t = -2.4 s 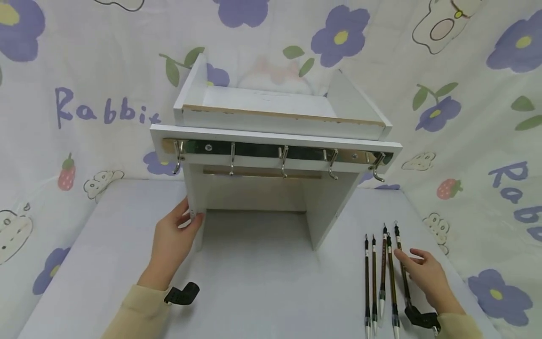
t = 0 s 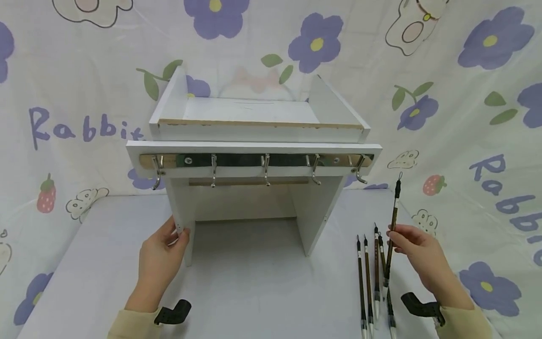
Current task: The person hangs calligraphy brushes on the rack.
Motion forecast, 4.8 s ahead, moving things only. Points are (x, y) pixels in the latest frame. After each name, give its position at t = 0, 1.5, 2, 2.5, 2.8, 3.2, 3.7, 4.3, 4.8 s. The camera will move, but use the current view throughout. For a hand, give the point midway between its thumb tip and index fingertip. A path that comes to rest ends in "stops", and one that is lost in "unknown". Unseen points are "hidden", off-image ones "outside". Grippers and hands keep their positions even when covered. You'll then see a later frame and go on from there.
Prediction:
dark brown calligraphy brush: (390, 243) (365, 242) (365, 241) (365, 242) (368, 241) (371, 239) (372, 238) (372, 238) (367, 239)
right hand: (383, 224) (359, 237) (359, 236) (360, 237) (362, 237) (365, 235) (365, 234) (366, 234) (360, 235)

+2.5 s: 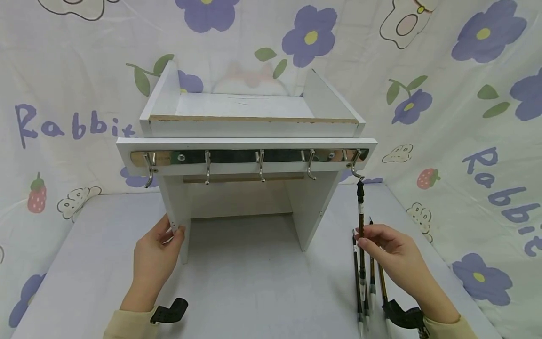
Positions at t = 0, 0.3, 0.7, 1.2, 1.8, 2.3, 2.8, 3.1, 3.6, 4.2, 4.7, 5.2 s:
dark brown calligraphy brush: (361, 236) (363, 235) (367, 234) (367, 233) (366, 233) (362, 234) (345, 228) (336, 225) (340, 225) (332, 220) stops
right hand: (355, 232) (357, 232) (360, 230) (360, 229) (361, 229) (356, 230) (340, 225) (333, 223) (336, 222) (355, 221) (375, 233) (376, 244)

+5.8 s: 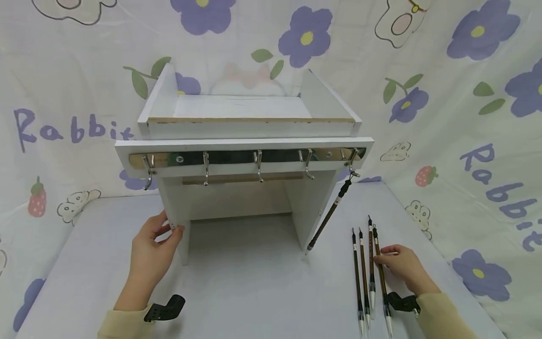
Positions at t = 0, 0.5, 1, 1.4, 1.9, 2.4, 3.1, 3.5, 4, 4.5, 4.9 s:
golden brown calligraphy brush: (380, 270) (381, 269) (383, 271) (383, 270) (380, 256) (385, 235) (372, 226) (357, 229) (332, 230) (322, 232) (319, 233)
right hand: (373, 247) (373, 247) (374, 248) (374, 247) (371, 229) (379, 214) (372, 212) (357, 215) (330, 220) (318, 224) (315, 224)

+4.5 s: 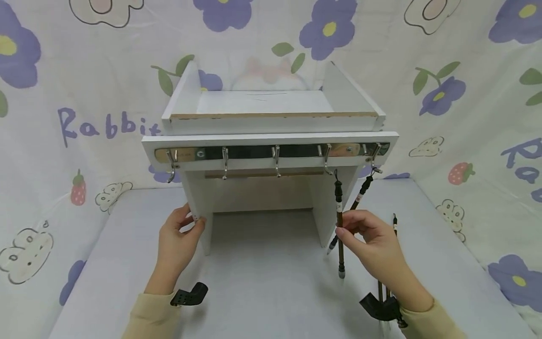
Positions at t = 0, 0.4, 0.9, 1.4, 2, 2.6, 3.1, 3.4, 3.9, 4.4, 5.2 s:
golden brown calligraphy brush: (340, 231) (338, 231) (337, 232) (338, 231) (337, 231) (335, 232) (322, 228) (320, 226) (310, 218) stops
right hand: (337, 222) (335, 221) (334, 221) (334, 222) (333, 220) (332, 221) (323, 220) (320, 218) (328, 218) (360, 216) (386, 226)

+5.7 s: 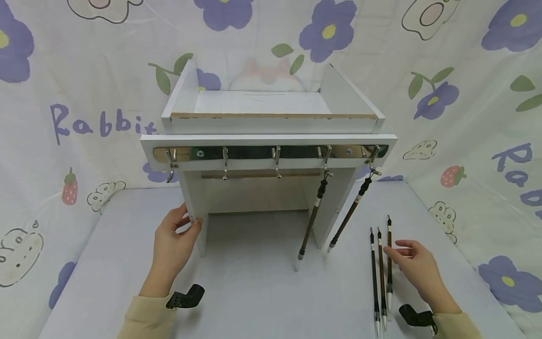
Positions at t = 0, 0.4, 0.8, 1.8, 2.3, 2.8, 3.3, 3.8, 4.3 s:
reddish brown calligraphy brush: (390, 258) (390, 258) (389, 256) (396, 253) (408, 235) (422, 224) (428, 222) hidden (342, 235)
right hand: (383, 238) (384, 246) (384, 246) (388, 245) (392, 227) (396, 219) (396, 217) (368, 227) (332, 237)

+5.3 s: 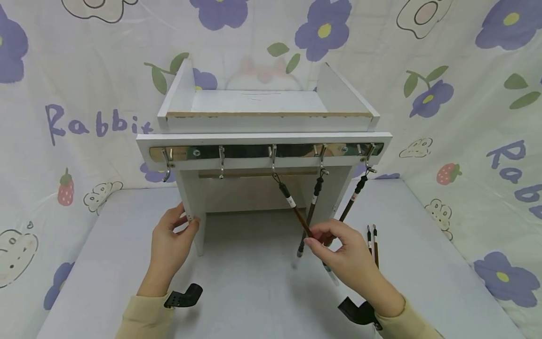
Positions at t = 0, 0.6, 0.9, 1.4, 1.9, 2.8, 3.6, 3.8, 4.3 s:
reddish brown calligraphy brush: (305, 226) (304, 224) (304, 224) (303, 225) (296, 227) (270, 220) stops
right hand: (310, 233) (309, 231) (309, 232) (308, 233) (300, 234) (273, 228) (276, 230) (285, 237) (329, 250)

